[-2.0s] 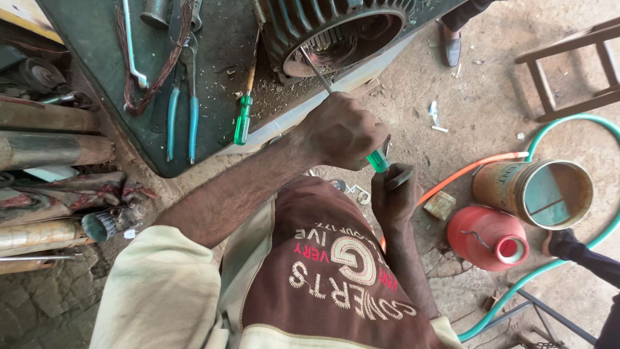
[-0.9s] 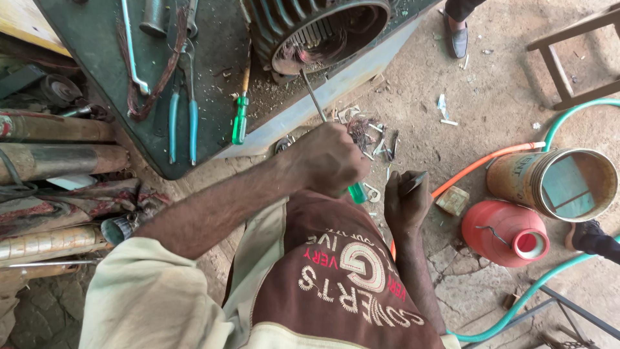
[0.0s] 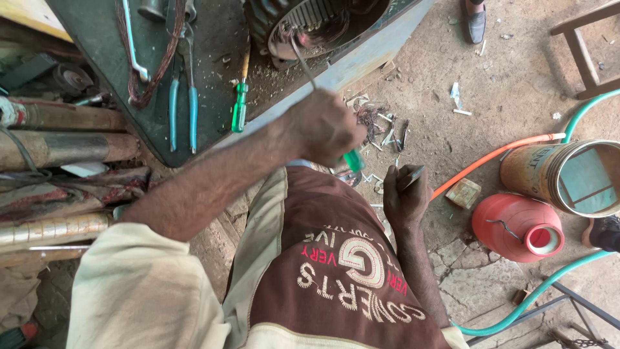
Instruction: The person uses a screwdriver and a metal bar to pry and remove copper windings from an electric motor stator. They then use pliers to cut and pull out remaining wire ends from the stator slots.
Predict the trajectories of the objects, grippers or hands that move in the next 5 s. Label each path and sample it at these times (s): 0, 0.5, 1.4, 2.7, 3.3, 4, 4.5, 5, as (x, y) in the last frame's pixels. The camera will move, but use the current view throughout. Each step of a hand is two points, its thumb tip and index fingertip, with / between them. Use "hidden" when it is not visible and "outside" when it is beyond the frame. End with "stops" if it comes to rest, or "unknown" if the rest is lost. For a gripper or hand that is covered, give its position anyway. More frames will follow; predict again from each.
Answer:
long screwdriver with green handle: (325, 104) (366, 163) (426, 80) (416, 69) (420, 67) (423, 71) (417, 71) (413, 67)
flat dark metal bar: (411, 178) (418, 167) (430, 167) (447, 177) (482, 181) (475, 188) (473, 186) (440, 152)
left hand: (356, 134)/(333, 142) (366, 210)/(369, 203) (442, 117)/(440, 112) (448, 96)/(427, 99) (449, 91)/(428, 98) (446, 92)/(432, 95) (432, 88)/(422, 95) (422, 86)/(413, 89)
right hand: (391, 168)/(402, 176) (396, 168)/(399, 162) (411, 163)/(411, 160) (429, 171)/(434, 165) (465, 160)/(470, 168) (459, 168)/(467, 174) (460, 167)/(465, 174) (418, 142)/(451, 138)

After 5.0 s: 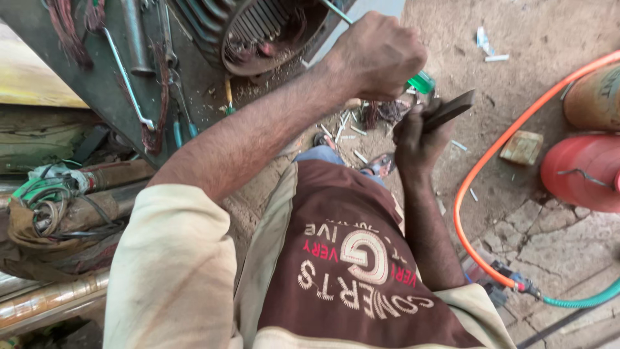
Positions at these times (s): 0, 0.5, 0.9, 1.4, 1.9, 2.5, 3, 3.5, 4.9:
long screwdriver with green handle: (373, 41) (400, 50) (415, 63) (431, 63) (356, 24) (427, 73) (431, 68) (435, 66) (407, 73)
flat dark metal bar: (441, 115) (447, 138) (468, 148) (477, 147) (455, 109) (475, 129) (475, 133) (475, 132) (473, 141)
left hand: (390, 56)/(381, 63) (408, 61)/(402, 64) (418, 64)/(412, 65) (427, 70)/(423, 68) (394, 33)/(383, 33) (465, 92)/(455, 81) (456, 71)/(454, 67) (462, 71)/(458, 64) (439, 69)/(432, 76)
right hand: (413, 113)/(448, 97) (425, 130)/(431, 137) (449, 138)/(467, 136) (454, 131)/(464, 136) (433, 109)/(481, 88) (450, 116)/(459, 111) (453, 117)/(460, 126) (452, 116)/(456, 129) (446, 130)/(455, 139)

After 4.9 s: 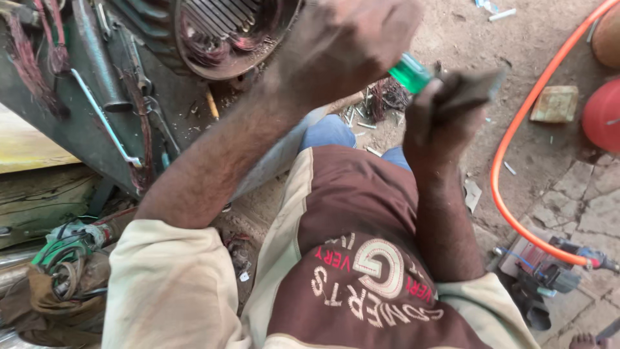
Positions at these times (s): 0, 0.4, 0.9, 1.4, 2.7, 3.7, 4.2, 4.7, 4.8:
long screwdriver with green handle: (363, 34) (390, 31) (389, 30) (386, 40) (378, 48) (382, 46) (380, 55) (384, 49) (384, 49)
flat dark metal bar: (463, 95) (483, 99) (531, 141) (496, 93) (436, 105) (533, 173) (493, 90) (496, 98) (513, 123)
left hand: (396, 21)/(390, 30) (403, 21)/(412, 12) (402, 23)/(408, 18) (401, 28)/(404, 25) (400, 61)/(389, 47) (399, 64)/(383, 53) (399, 67)/(381, 61) (389, 66)/(373, 61) (388, 65)/(372, 61)
right hand: (431, 91)/(442, 98) (438, 88)/(453, 95) (477, 90)/(489, 100) (463, 75)/(475, 76) (421, 88)/(441, 83) (464, 94)/(473, 102) (450, 73)/(465, 80) (460, 81)/(473, 86) (469, 86)/(481, 89)

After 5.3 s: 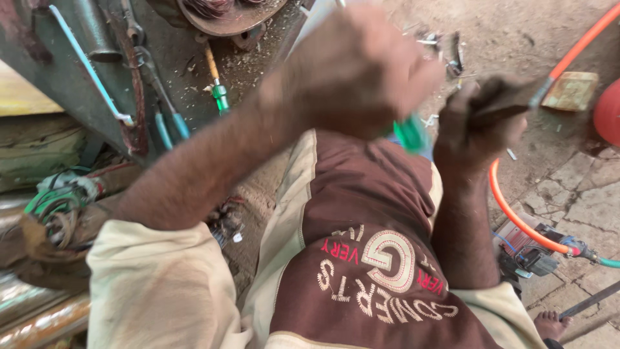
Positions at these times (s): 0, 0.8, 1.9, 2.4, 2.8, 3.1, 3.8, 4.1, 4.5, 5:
long screwdriver with green handle: (373, 63) (330, 123) (316, 173) (302, 27) (326, 10) (328, 12) (331, 30) (335, 24) (325, 13) (333, 28)
flat dark metal bar: (504, 105) (488, 138) (423, 142) (436, 121) (436, 123) (435, 124) (382, 149) (384, 131) (404, 117) (418, 110)
left hand: (412, 80)/(388, 81) (398, 149)/(370, 153) (352, 173)/(337, 175) (350, 41)/(339, 42) (383, 20)/(356, 37) (381, 19)/(358, 34) (382, 36)/(355, 50) (383, 38)/(356, 53) (388, 54)/(349, 51) (391, 49)/(355, 56)
right hand: (466, 88)/(477, 99) (463, 138)/(476, 140) (409, 151)/(428, 147) (420, 124)/(435, 124) (422, 126)/(435, 127) (420, 128)/(433, 129) (356, 125)/(360, 135) (353, 113)/(362, 119) (379, 96)/(389, 107) (395, 96)/(406, 98)

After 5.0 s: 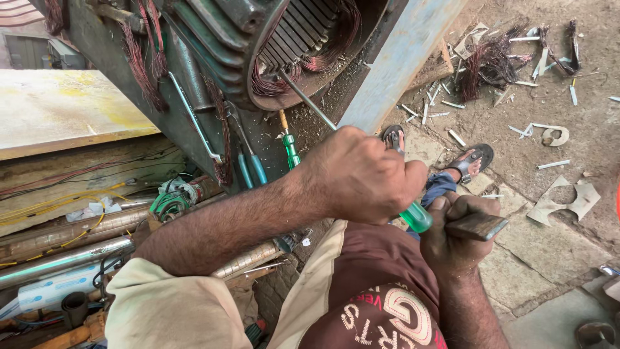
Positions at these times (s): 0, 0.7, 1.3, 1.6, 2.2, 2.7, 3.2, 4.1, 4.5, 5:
long screwdriver with green handle: (353, 150) (354, 145) (347, 135) (351, 137) (351, 141) (346, 142) (354, 132) (345, 127) (354, 135) (355, 137)
flat dark metal bar: (473, 227) (443, 217) (452, 227) (448, 224) (529, 327) (430, 205) (463, 216) (503, 267) (500, 261) (431, 216)
left hand: (426, 181)/(379, 183) (420, 164)/(384, 173) (403, 155)/(372, 164) (404, 161)/(379, 165) (398, 153)/(377, 168) (409, 153)/(375, 163) (415, 148)/(380, 160) (403, 138)/(375, 156) (406, 144)/(382, 163) (412, 152)/(384, 164)
right hand: (442, 200)/(456, 208) (427, 194)/(431, 199) (422, 193)/(435, 205) (418, 196)/(433, 209) (424, 203)/(434, 209) (409, 191)/(424, 190) (430, 193)/(443, 203) (463, 213)/(487, 226) (459, 207)/(483, 222) (429, 191)/(430, 199)

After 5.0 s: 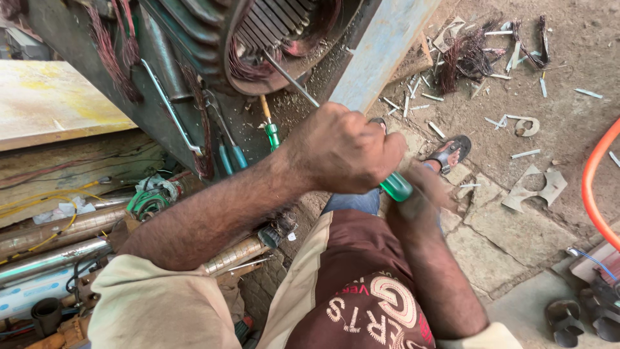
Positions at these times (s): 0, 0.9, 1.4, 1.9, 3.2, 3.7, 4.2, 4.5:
long screwdriver with green handle: (335, 124) (327, 116) (323, 108) (249, 185) (172, 121) (173, 111) stops
flat dark metal bar: (415, 202) (455, 219) (408, 171) (439, 167) (260, 156) (214, 108) stops
left hand: (392, 137)/(366, 151) (386, 128)/(358, 144) (378, 142)/(353, 140) (279, 203)/(272, 190) (183, 169)/(173, 154) (180, 180)/(168, 166) (226, 175)/(224, 158) (291, 145)/(297, 113)
right hand: (412, 178)/(413, 186) (425, 180)/(439, 193) (392, 166)/(409, 162) (423, 174)/(446, 174) (267, 171)/(280, 145) (240, 169)/(240, 138) (286, 188)/(295, 167) (306, 199)/(315, 180)

